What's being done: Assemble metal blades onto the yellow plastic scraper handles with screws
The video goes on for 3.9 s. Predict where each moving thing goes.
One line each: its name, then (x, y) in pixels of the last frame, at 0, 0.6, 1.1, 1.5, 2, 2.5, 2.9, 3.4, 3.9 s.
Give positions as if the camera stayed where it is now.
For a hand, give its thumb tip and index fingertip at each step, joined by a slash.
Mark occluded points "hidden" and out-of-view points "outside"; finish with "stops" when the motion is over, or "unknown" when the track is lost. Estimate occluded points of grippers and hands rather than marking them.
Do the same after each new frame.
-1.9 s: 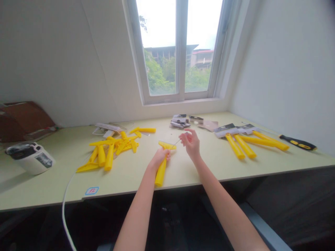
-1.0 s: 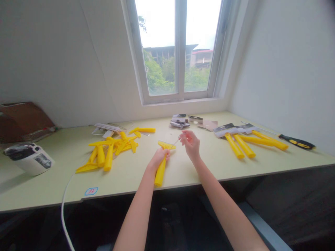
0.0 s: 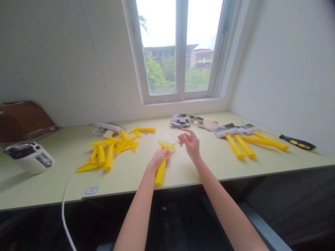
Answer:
yellow scraper with blade: (162, 168) (161, 168) (162, 168) (162, 168) (162, 168) (158, 159) stops
small clear-handled screwdriver: (180, 139) (181, 139) (181, 139) (181, 139) (181, 137) (173, 147) stops
left hand: (171, 151)/(169, 152) (170, 152)/(169, 152) (171, 151)/(169, 151) (170, 152)/(168, 151) (169, 151)/(167, 150) (155, 145)/(155, 145) stops
right hand: (183, 135)/(182, 132) (183, 135)/(183, 136) (183, 135)/(181, 133) (183, 134)/(183, 134) (187, 133)/(186, 132) (176, 150)/(173, 151) (191, 133)/(190, 133) (206, 131)/(209, 128) (205, 128)/(209, 120)

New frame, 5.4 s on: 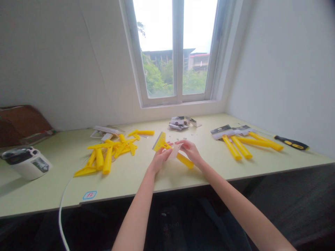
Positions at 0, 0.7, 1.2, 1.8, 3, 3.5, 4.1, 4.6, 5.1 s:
yellow scraper with blade: (178, 155) (180, 158) (183, 160) (184, 161) (182, 158) (182, 158) (226, 140) (225, 145) (228, 147)
printed cardboard blade sleeve: (174, 151) (169, 153) (164, 145) (165, 150) (167, 150) (169, 150) (218, 126) (217, 133) (218, 133)
left hand: (172, 149)/(173, 144) (163, 149)/(163, 142) unknown
right hand: (179, 146)/(177, 144) (177, 152)/(175, 143) (179, 154)/(171, 144) (180, 156)/(171, 149) (176, 155)/(175, 147) (177, 157)/(170, 150) (220, 135)/(218, 129) (220, 138)/(218, 136) (191, 142)/(190, 142)

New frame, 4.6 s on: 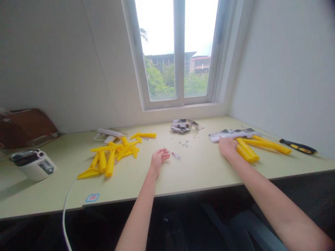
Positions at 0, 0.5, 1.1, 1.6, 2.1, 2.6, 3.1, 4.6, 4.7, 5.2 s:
yellow plastic scraper handle: (146, 136) (146, 136) (146, 136) (147, 136) (144, 144) (142, 151) (142, 151) (166, 171) stops
thin metal blade: (147, 139) (147, 139) (147, 139) (147, 139) (147, 139) (145, 138) (151, 140) (177, 142) stops
left hand: (164, 153)/(166, 150) (158, 155)/(160, 152) (156, 160)/(159, 158) (158, 165)/(161, 157) (144, 142)/(148, 143) (140, 146)/(140, 143) (142, 145)/(144, 143) (170, 151)/(169, 148) stops
right hand: (223, 142)/(221, 139) (194, 145)/(192, 145) (155, 143)/(153, 137) (153, 138)/(153, 137) (146, 148)/(149, 146) (147, 140)/(149, 141) (155, 139)/(156, 141) (181, 140)/(183, 140) stops

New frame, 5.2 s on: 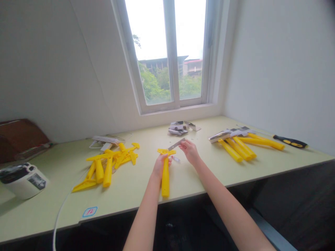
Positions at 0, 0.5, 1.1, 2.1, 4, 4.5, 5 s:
thin metal blade: (176, 144) (174, 141) (167, 149) (165, 152) hidden (166, 155) hidden
yellow plastic clamp plate: (133, 159) (133, 159) (133, 159) (133, 159) (133, 159) (134, 157) (152, 143)
right hand: (181, 142)/(183, 143) (183, 140)/(180, 140) (172, 151)/(170, 150) (171, 153)/(171, 154) (140, 160)/(140, 162) (128, 162)/(128, 157) (151, 142)/(150, 139)

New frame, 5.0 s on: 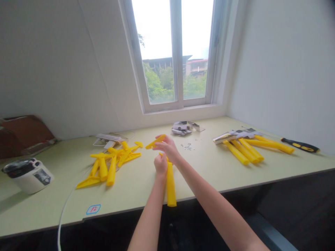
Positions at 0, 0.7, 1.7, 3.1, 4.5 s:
yellow plastic clamp plate: (155, 142) (169, 151) (168, 153) (166, 155) (166, 156)
left hand: (164, 151)/(166, 154) (164, 151)/(167, 155) (164, 150)/(167, 155) (157, 152)/(163, 153) (158, 152)/(163, 155)
right hand: (155, 141)/(154, 138) (172, 151)/(172, 152) (173, 153)/(170, 153) stops

